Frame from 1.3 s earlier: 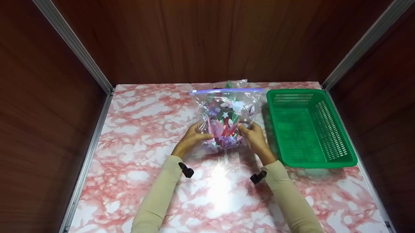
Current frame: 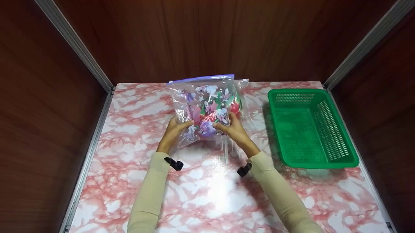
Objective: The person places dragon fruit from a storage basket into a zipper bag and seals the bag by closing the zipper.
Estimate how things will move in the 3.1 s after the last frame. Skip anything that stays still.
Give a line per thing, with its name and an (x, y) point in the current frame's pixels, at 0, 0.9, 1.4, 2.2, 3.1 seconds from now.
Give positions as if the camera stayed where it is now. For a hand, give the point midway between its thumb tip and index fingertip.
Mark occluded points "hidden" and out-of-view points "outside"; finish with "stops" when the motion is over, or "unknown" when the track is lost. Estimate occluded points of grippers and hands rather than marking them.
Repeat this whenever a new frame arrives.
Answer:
patterned zipper bag with purple seal and dragon fruit inside: (204, 110) (193, 107) (188, 106) (183, 107) (179, 109)
left hand: (195, 115) (181, 111) (177, 112) (170, 113) (169, 114)
right hand: (223, 115) (210, 110) (205, 110) (200, 111) (202, 112)

